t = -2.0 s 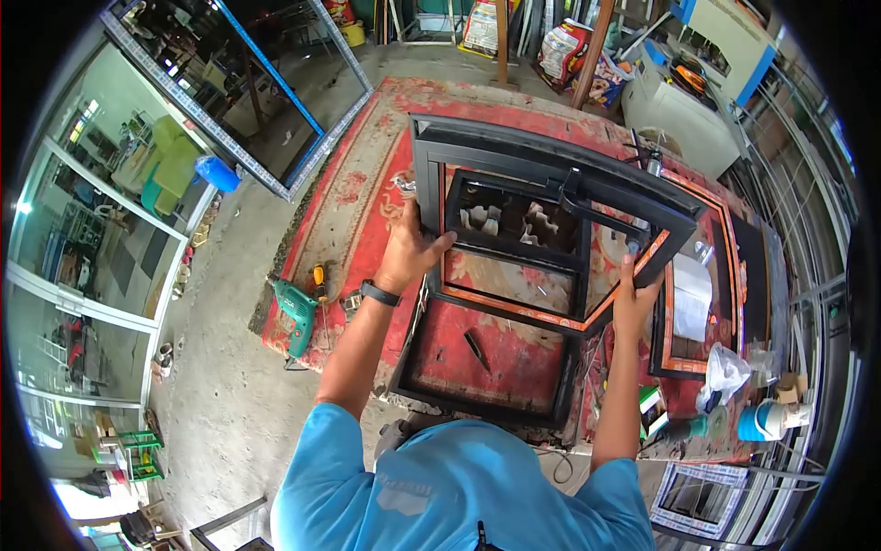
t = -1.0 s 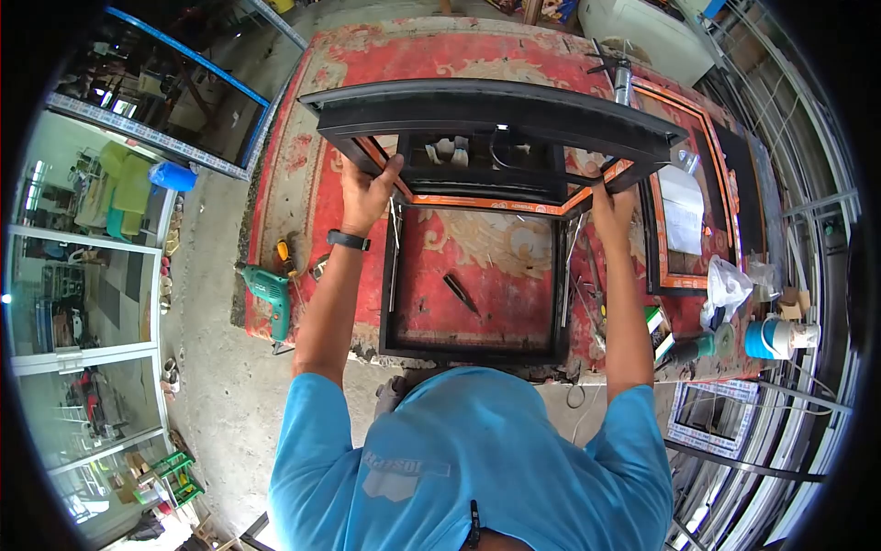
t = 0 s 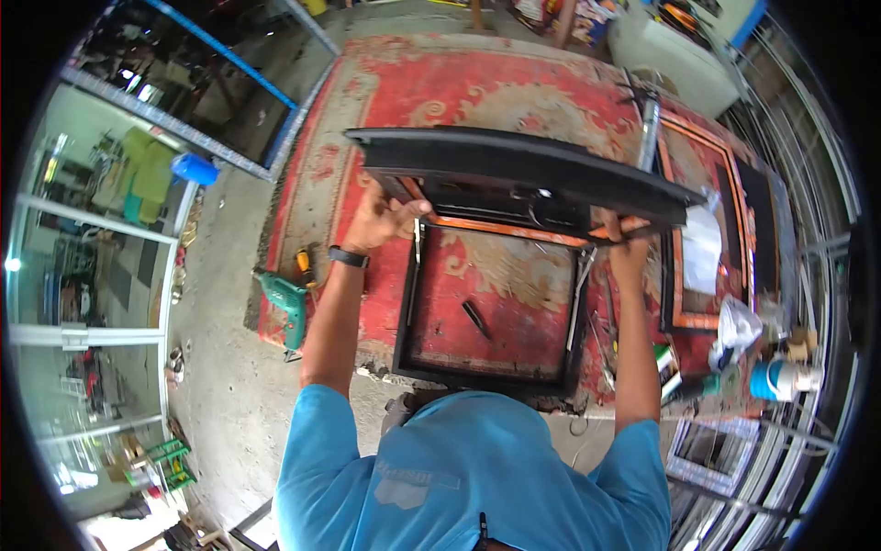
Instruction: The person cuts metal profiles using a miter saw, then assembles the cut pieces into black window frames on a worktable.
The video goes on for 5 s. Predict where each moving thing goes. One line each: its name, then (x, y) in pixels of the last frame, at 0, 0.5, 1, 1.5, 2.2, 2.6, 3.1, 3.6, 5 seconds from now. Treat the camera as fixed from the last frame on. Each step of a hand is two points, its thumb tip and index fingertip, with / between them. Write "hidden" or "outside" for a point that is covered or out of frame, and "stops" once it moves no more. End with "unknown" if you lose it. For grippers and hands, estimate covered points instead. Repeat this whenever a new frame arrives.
black window sash with handle: (520, 190) (521, 186) (528, 173) (521, 181) stops
black metal glazing strip: hidden hidden (412, 204) (444, 263) (451, 299) (492, 305) (692, 396) (660, 480) (612, 351)
red-handled metal pliers: hidden hidden hidden (600, 346) (600, 346) (600, 346) (600, 346) (606, 336) (520, 312)
left hand: (428, 205)/(418, 185) (414, 204)/(392, 165) (417, 209)/(375, 164) (450, 287)/(446, 274) (458, 289)/(458, 283) (482, 315)/(484, 301) (524, 345)/(524, 337) (587, 358)/(589, 352) (533, 332)/(539, 311)
right hand: (608, 211)/(615, 220) (456, 243)/(474, 212) (406, 187)/(414, 180) (445, 262)/(453, 259) (465, 296)/(478, 301) (499, 303)/(510, 296) (742, 440)/(744, 388) (680, 509)/(681, 475) (658, 361)/(629, 327)

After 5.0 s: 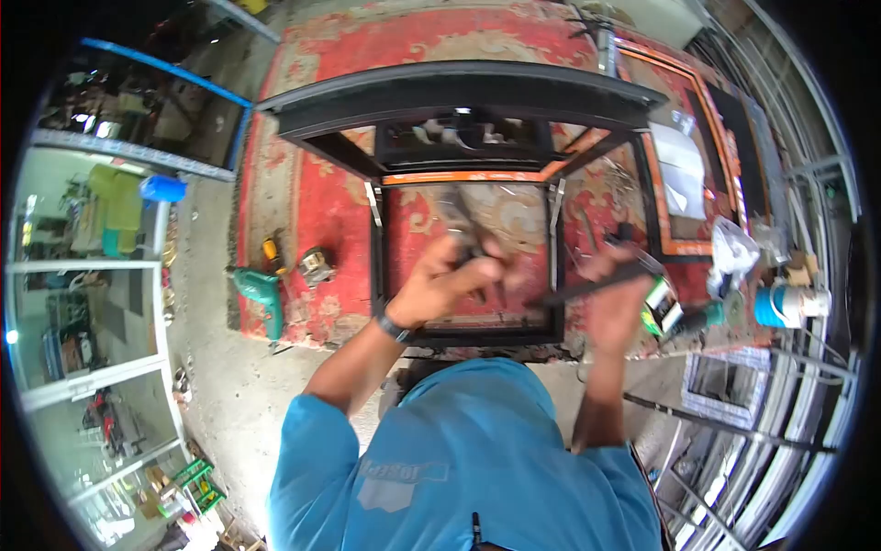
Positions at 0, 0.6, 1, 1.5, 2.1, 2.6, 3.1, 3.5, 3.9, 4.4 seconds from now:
black metal glazing strip: (595, 282) (532, 248) (542, 257) (549, 259) (569, 235) (559, 206) (535, 192) (538, 177) (618, 194) (657, 243)
red-handled metal pliers: (471, 248) (510, 323) (520, 321) (508, 323) (502, 311) (524, 317) (508, 320) (512, 310) (513, 329) (520, 329)
left hand: (490, 268)/(495, 244) (516, 336)/(534, 343) (522, 324)/(539, 343) (512, 331)/(522, 355) (508, 313)/(526, 324) (528, 309)/(548, 332) (511, 304)/(530, 334) (514, 307)/(540, 326) (519, 333)/(538, 340) (531, 323)/(539, 345)
right hand: (649, 287)/(610, 253) (549, 260)/(522, 227) (552, 272)/(533, 239) (560, 270)/(536, 244) (588, 249)/(559, 213) (542, 249)/(528, 241) (542, 255)/(527, 246) (543, 248)/(525, 244) (577, 254)/(558, 228) (586, 270)/(554, 253)

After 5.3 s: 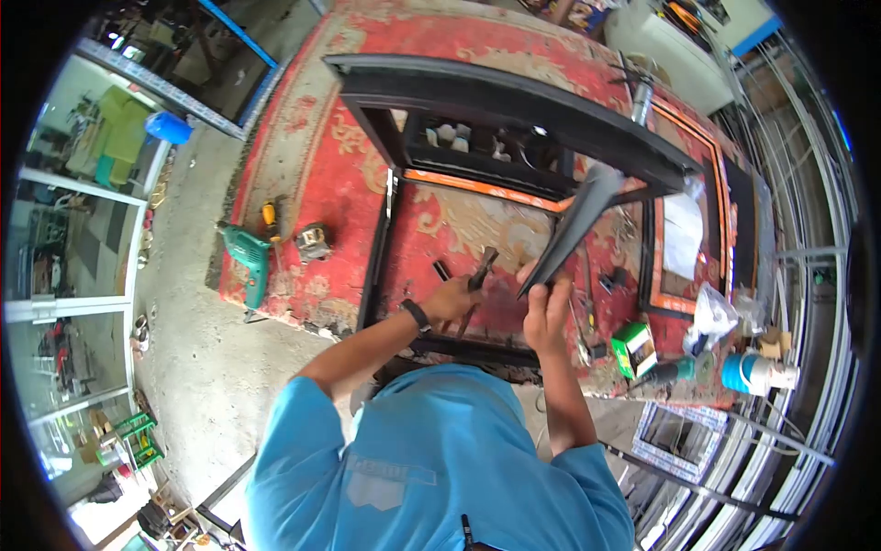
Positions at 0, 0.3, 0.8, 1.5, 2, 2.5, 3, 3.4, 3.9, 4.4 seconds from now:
black metal glazing strip: (569, 231) (437, 212) (413, 148) (395, 143) (397, 141) (377, 134) (388, 141) (387, 143) hidden hidden
left hand: (482, 301)/(478, 296) (447, 238)/(439, 210) (350, 164)/(333, 142) (392, 133)/(358, 123) (389, 135)/(359, 131) (386, 144)/(361, 133) (404, 163)/(385, 156) (393, 171)/(376, 154) (611, 205)/(612, 173) (604, 194)/(608, 177)
right hand: (537, 288)/(536, 266) (453, 248)/(452, 222) (412, 174)/(406, 161) (397, 165)/(399, 147) (394, 161)/(401, 138) (381, 142)/(376, 113) (383, 147)/(381, 118) (387, 158)/(397, 115) (604, 205)/(636, 184) (595, 226)/(638, 216)

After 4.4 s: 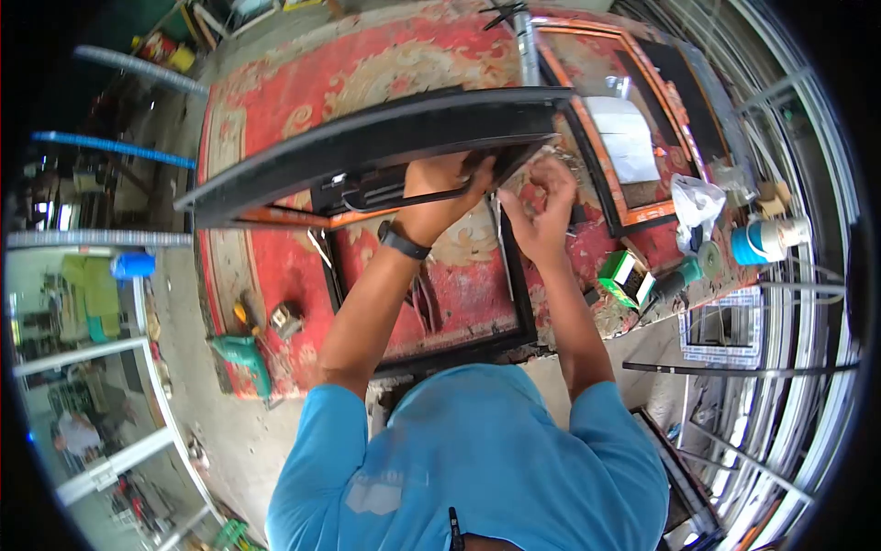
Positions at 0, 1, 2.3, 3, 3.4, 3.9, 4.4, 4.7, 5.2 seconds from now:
black metal glazing strip: (482, 168) (491, 173) (514, 290) (480, 308) (487, 310) (475, 305) (468, 289) (481, 264) (478, 280)
red-handled metal pliers: (424, 293) hidden (415, 278) (457, 362) (452, 365) (440, 362) (442, 361) (436, 362) (444, 361)
left hand: (487, 164)/(483, 144) (482, 176)/(471, 161) (411, 289)/(406, 287) (442, 382)/(461, 389) (449, 374)/(455, 384) (433, 377)/(443, 379) (439, 373)/(445, 371) (424, 380)/(444, 369) (437, 360)/(447, 373)
right hand: (501, 196)/(544, 161) (515, 165)/(529, 151) (536, 262)/(495, 276) (486, 280)/(469, 317) (456, 275)/(475, 318) (447, 283)/(467, 315) (464, 255)/(457, 304) (485, 243)/(468, 295) (521, 259)/(469, 305)

